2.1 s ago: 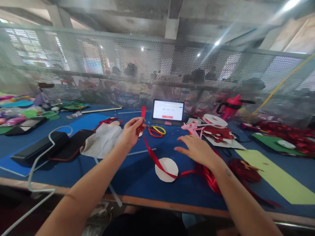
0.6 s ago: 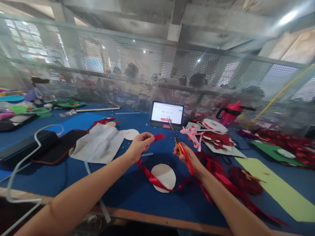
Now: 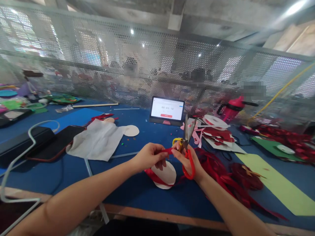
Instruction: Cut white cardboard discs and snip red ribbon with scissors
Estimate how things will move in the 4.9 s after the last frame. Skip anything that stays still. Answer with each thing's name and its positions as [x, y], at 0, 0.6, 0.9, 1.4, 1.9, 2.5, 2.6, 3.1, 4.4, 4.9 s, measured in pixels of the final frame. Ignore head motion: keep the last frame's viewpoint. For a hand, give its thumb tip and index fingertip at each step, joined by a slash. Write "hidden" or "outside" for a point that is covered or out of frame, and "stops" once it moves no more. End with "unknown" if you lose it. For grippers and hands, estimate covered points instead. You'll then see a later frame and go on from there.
red and yellow handled scissors: [185, 146] [174, 152] [174, 155] [174, 156] [174, 157] [174, 154] [176, 149] [173, 152] [173, 153] [173, 155]
left hand: [170, 152]/[167, 158] [156, 135]/[155, 140] [159, 138]/[158, 143] [160, 140]/[158, 144] [161, 139]/[157, 145] [160, 139]/[158, 144] [164, 142]/[161, 147] [172, 161]/[170, 164] [159, 136]/[158, 140] [159, 137]/[158, 142]
right hand: [173, 150]/[179, 150] [169, 158]/[173, 159] [168, 159]/[172, 158] [168, 159]/[173, 162] [167, 159]/[173, 163] [167, 157]/[176, 162] [170, 153]/[176, 158] [167, 160]/[170, 161] [167, 164]/[169, 156] [169, 159]/[171, 162]

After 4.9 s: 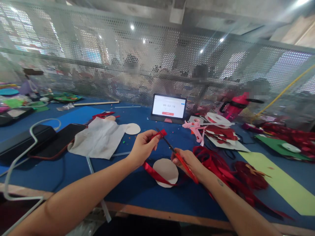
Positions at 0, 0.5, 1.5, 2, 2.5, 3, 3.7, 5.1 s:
red and yellow handled scissors: [176, 153] [176, 153] [181, 144] [175, 152] [176, 154] [175, 153] [177, 147] [175, 154]
long red satin ribbon: [152, 172] [152, 173] [154, 173] [152, 172] [151, 172] [152, 172] [157, 177] [151, 172]
left hand: [161, 135]/[160, 141] [161, 135]/[161, 140] [165, 140]/[164, 146] [160, 134]/[160, 139] [160, 135]/[158, 142] [159, 135]/[159, 141] [170, 158]/[169, 162] [159, 135]/[158, 140]
right hand: [171, 157]/[173, 160] [170, 157]/[176, 162] [178, 156]/[174, 152] [168, 165]/[172, 157] [170, 162]/[174, 162] [169, 160]/[176, 162] [172, 157]/[174, 158] [171, 164]/[172, 162]

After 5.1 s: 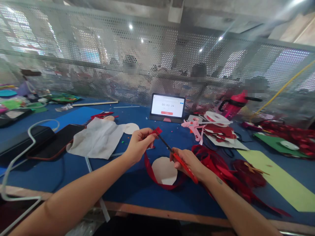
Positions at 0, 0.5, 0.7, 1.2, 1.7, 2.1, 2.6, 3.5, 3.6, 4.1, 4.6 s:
red and yellow handled scissors: [174, 153] [174, 153] [175, 150] [178, 146] [176, 148] [172, 150] [173, 153] [174, 147] [174, 148] [180, 143] [175, 149]
long red satin ribbon: [150, 172] [149, 172] [149, 173] [151, 179] [149, 169] [150, 169] [149, 169] [151, 179] [150, 179] [152, 180] [151, 169]
left hand: [157, 134]/[156, 140] [157, 134]/[155, 139] [160, 138]/[160, 143] [169, 158]/[168, 162] [159, 135]/[158, 141] [155, 132]/[154, 137] [157, 134]/[154, 138] [171, 155]/[168, 160] [172, 157]/[168, 162] [169, 153]/[167, 158] [156, 131]/[154, 137]
right hand: [169, 163]/[171, 161] [167, 159]/[175, 161] [169, 155]/[174, 160] [172, 153]/[173, 157] [173, 160]/[170, 155] [167, 166]/[170, 156] [168, 162]/[170, 160] [169, 157]/[173, 160] [169, 158]/[173, 160] [174, 150]/[175, 154] [174, 161]/[171, 157]

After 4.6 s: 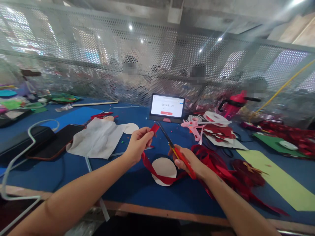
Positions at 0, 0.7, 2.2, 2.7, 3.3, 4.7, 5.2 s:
red and yellow handled scissors: [174, 149] [172, 152] [178, 144] [174, 147] [173, 153] [179, 145] [178, 145]
long red satin ribbon: [150, 168] [150, 167] [151, 180] [152, 166] [152, 164] [150, 171] [154, 179]
left hand: [155, 131]/[153, 137] [156, 135]/[154, 140] [169, 158]/[168, 162] [156, 132]/[156, 138] [156, 134]/[155, 140] [157, 138]/[168, 143] [168, 152]/[167, 154]
right hand: [173, 160]/[170, 157] [172, 162]/[170, 161] [173, 153]/[173, 156] [173, 160]/[169, 155] [173, 162]/[170, 161] [183, 146]/[171, 158] [171, 155]/[171, 159]

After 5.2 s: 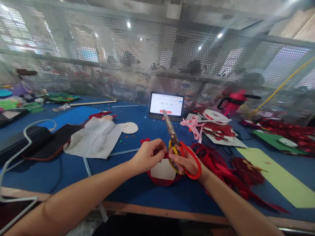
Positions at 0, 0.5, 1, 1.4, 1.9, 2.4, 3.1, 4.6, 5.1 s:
red and yellow handled scissors: [177, 144] [174, 145] [181, 139] [174, 147] [171, 151] [171, 152] [171, 152] [178, 142] [171, 151]
long red satin ribbon: [153, 179] [153, 179] [153, 175] [152, 166] [153, 163] [153, 164] [153, 163] [154, 170] [153, 162]
left hand: [167, 151]/[166, 153] [167, 152]/[166, 153] [169, 151]/[165, 155] [158, 135]/[155, 140] [154, 131]/[150, 136] [156, 133]/[153, 138] [156, 133]/[152, 138] [165, 142]/[161, 148] [154, 131]/[151, 137]
right hand: [170, 154]/[170, 158] [166, 159]/[171, 161] [172, 152]/[174, 152] [172, 157]/[168, 154] [167, 166]/[168, 159] [171, 160]/[165, 160] [167, 157]/[167, 161] [178, 151]/[170, 154] [169, 166]/[168, 159]

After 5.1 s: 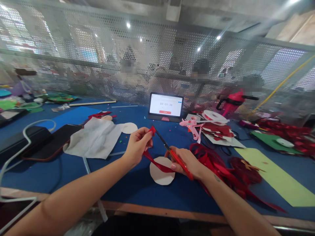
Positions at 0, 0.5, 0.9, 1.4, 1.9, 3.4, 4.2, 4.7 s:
red and yellow handled scissors: [171, 151] [170, 152] [172, 152] [173, 145] [178, 141] [172, 151] [172, 149] [174, 145]
long red satin ribbon: [153, 161] [154, 157] [154, 157] [153, 172] [158, 176] [155, 157] stops
left hand: [154, 132]/[151, 137] [155, 133]/[152, 138] [155, 133]/[151, 138] [164, 145]/[163, 150] [168, 159]/[171, 153] [157, 132]/[154, 137] [157, 132]/[156, 137] [157, 134]/[157, 137]
right hand: [169, 165]/[168, 159] [166, 164]/[168, 159] [169, 158]/[171, 159] [168, 153]/[172, 158] [171, 151]/[174, 156] [167, 159]/[169, 157] [169, 153]/[171, 157] [170, 151]/[172, 155]

